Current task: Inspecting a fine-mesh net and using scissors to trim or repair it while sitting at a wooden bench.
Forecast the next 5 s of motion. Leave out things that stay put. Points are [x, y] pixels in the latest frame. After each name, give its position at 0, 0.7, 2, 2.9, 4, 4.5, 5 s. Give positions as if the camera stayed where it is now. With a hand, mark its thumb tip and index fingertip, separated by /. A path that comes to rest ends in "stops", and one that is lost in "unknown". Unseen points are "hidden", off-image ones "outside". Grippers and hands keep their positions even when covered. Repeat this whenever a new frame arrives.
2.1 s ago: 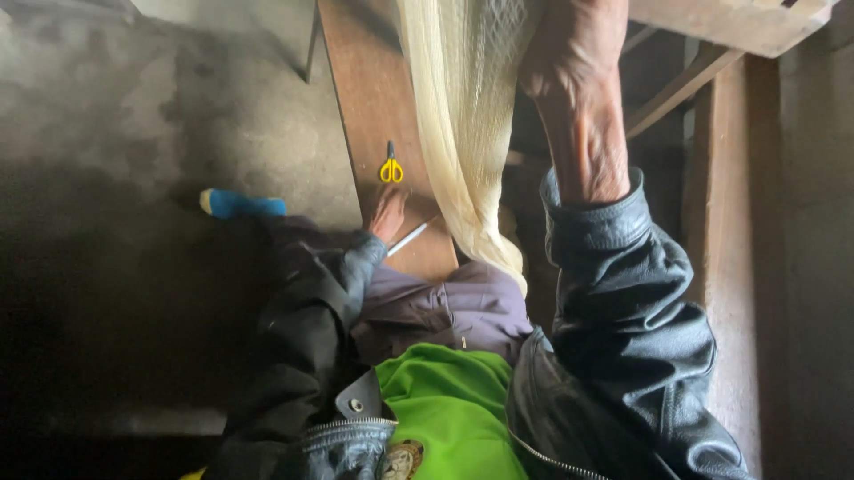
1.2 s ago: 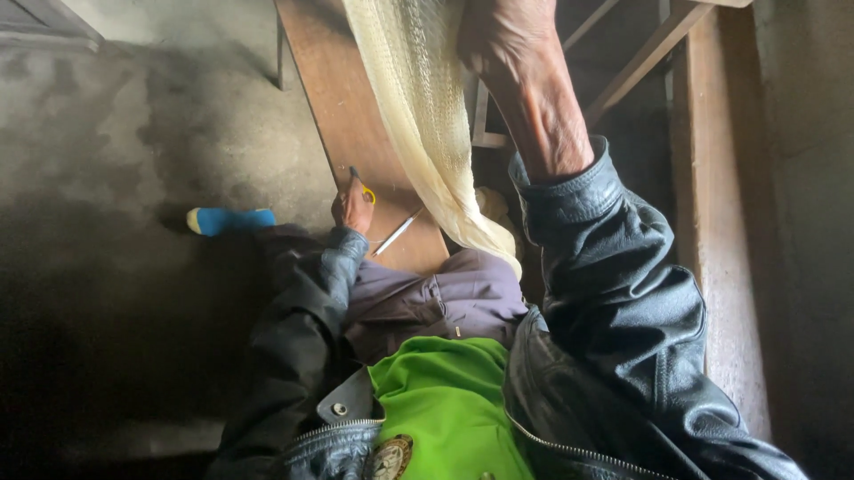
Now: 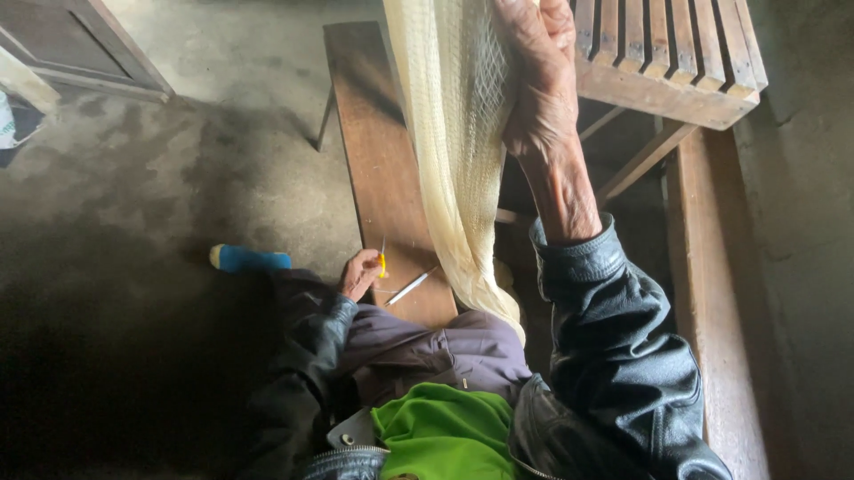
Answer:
yellow-handled scissors: [382, 259] [457, 144] [469, 34] [473, 22] [474, 47] [446, 46] [474, 52]
cream fine-mesh net: [456, 147] [463, 196] [463, 173] [461, 169] [460, 166] [459, 161] [459, 177]
left hand: [385, 263]/[385, 253] [363, 198]/[466, 134] [465, 74]/[499, 49] [471, 58]/[506, 42] [475, 97]/[503, 56] [462, 103]/[470, 63] [466, 93]/[499, 59]
right hand: [504, 9]/outside [484, 2]/outside [494, 6]/outside [503, 5]/outside [491, 9]/outside [482, 5]/outside [498, 8]/outside

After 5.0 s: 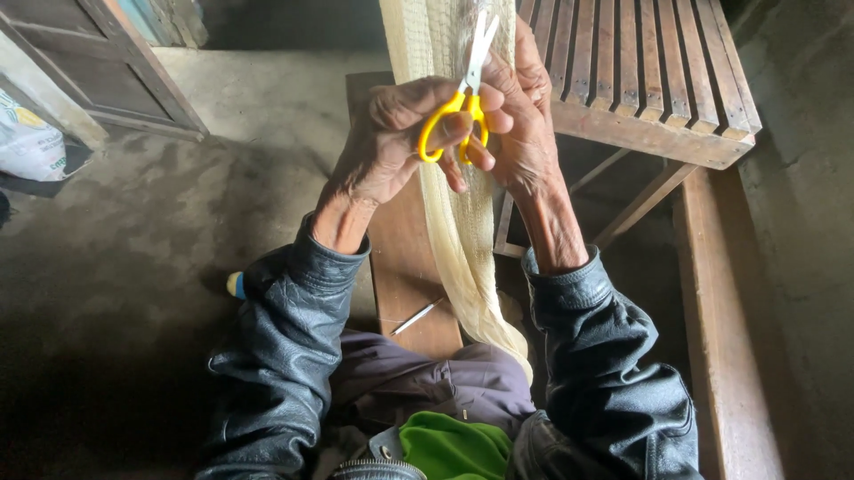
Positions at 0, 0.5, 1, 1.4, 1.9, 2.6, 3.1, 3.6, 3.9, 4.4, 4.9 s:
yellow-handled scissors: [467, 93] [461, 74] [466, 69] [466, 73] [451, 119] [441, 13] [438, 20] outside [403, 0] outside outside
cream fine-mesh net: [459, 200] [458, 195] [460, 190] [460, 190] [469, 201] [462, 173] [470, 174] [462, 172] [453, 172] [453, 171] [454, 165]
left hand: [460, 126]/[488, 99] [458, 101]/[488, 80] [463, 97]/[494, 80] [459, 105]/[489, 78] [454, 160]/[474, 111] [472, 24]/outside [471, 38]/[446, 6] [451, 7]/outside [441, 12]/outside [445, 13]/outside [437, 12]/outside
right hand: [490, 59]/[486, 11] [488, 60]/[480, 17] [492, 61]/[483, 17] [490, 60]/[481, 17] [487, 58]/[490, 9] [489, 46]/[482, 12] [510, 28]/[496, 40] [497, 30]/[490, 43] [484, 36]/[474, 8] outside outside

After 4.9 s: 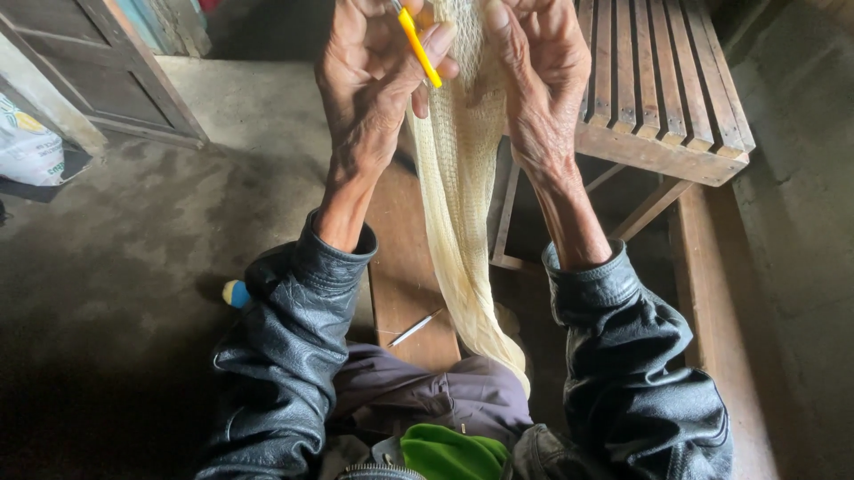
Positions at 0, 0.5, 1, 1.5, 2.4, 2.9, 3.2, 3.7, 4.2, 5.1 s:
yellow-handled scissors: [407, 21] [398, 20] [391, 19] [403, 25] [462, 57] [466, 55] [466, 51] [470, 52] [470, 53] [465, 58]
cream fine-mesh net: [458, 180] [458, 177] [457, 177] [460, 180] [479, 180] [483, 182] [479, 183] [482, 187] [479, 189] [479, 194]
left hand: [444, 34]/[417, 8] [433, 31]/[406, 3] [428, 30]/[399, 5] [441, 38]/[411, 9] [449, 75]/[465, 29] [435, 53]/[460, 24] [441, 55]/[461, 24] [450, 54]/[466, 23] [457, 57]/[464, 27] [452, 62]/[463, 31]
right hand: [496, 17]/[499, 3] [534, 10]/outside [551, 3]/outside [538, 16]/outside [524, 39]/[521, 5] [520, 43]/[518, 7] [512, 45]/[514, 6] [512, 45]/[505, 16] [508, 44]/outside [503, 48]/outside

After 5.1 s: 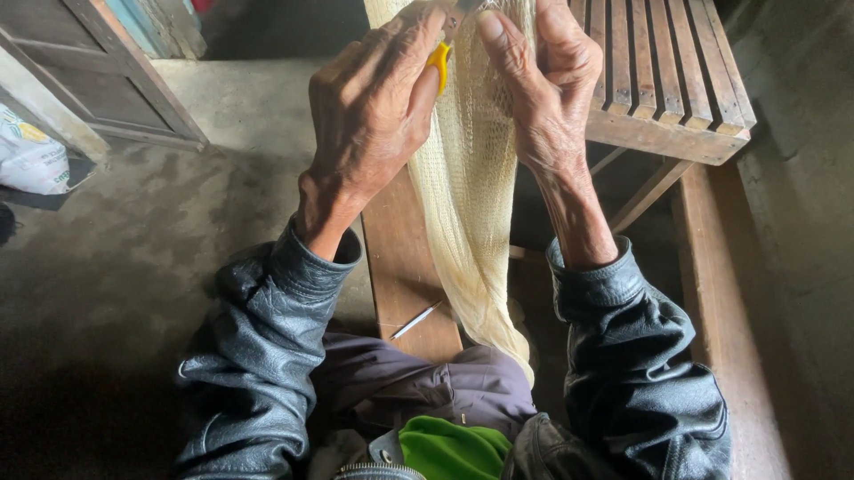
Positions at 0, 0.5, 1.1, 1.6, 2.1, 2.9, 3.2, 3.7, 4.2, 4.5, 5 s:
yellow-handled scissors: [444, 39] [446, 40] [418, 58] [445, 59] [471, 24] [432, 26] [429, 63] [469, 83] [475, 1] outside outside
left hand: [433, 44]/[440, 10] [431, 47]/[444, 8] [423, 74]/[414, 31] [429, 73]/[444, 29] [459, 38]/[471, 5] [447, 47]/outside [460, 93]/[444, 48] [486, 121]/[490, 74] [490, 20]/outside [487, 13]/outside [475, 8]/outside
right hand: [483, 25]/outside [486, 24]/outside [506, 18]/outside [505, 21]/outside [488, 29]/outside [485, 33]/outside [502, 23]/outside [529, 20]/outside [499, 33]/outside [504, 30]/outside [514, 20]/outside

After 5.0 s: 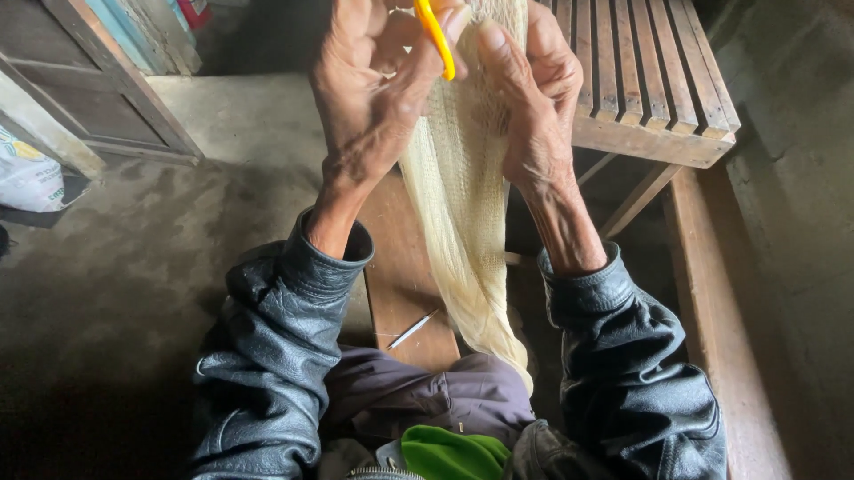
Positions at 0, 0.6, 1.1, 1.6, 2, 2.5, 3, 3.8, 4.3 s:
yellow-handled scissors: [427, 16] [417, 22] [407, 61] [387, 25] [424, 10] [394, 6] outside outside outside
left hand: [451, 29]/outside [450, 25]/outside [429, 83]/[417, 37] [405, 45]/[378, 3] outside outside outside outside outside
right hand: [488, 39]/outside [480, 54]/[478, 8] [489, 55]/[487, 0] [459, 63]/[466, 21] [475, 53]/[476, 12] outside outside outside outside

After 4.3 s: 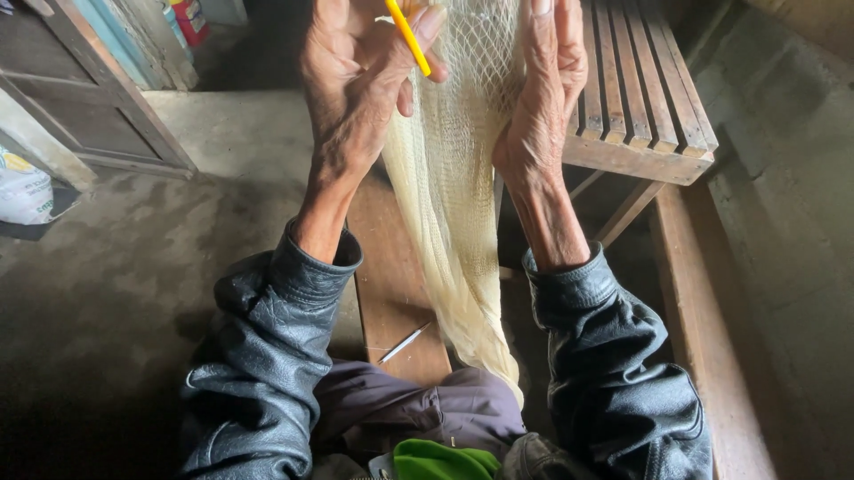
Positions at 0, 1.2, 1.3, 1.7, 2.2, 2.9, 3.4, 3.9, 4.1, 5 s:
yellow-handled scissors: [399, 16] [449, 11] [441, 14] [472, 17] [453, 35] [422, 36] [302, 48] [304, 46] [307, 44] [312, 45]
cream fine-mesh net: [447, 187] [460, 193] [462, 195] [460, 198] [454, 195] [449, 193] [440, 173] [443, 171] [439, 169] [433, 171]
left hand: [426, 18]/outside [485, 19]/outside [478, 16]/outside [477, 17]/[470, 2] [455, 30]/[457, 39] [428, 37]/[408, 3] [337, 42]/[298, 34] [340, 43]/[303, 39] [342, 40]/[308, 38] [345, 39]/[309, 30]
right hand: [540, 10]/outside [531, 18]/outside [531, 17]/outside [523, 22]/outside [516, 21]/outside [502, 27]/outside [527, 17]/outside [541, 16]/outside [537, 14]/outside [495, 48]/[503, 11]

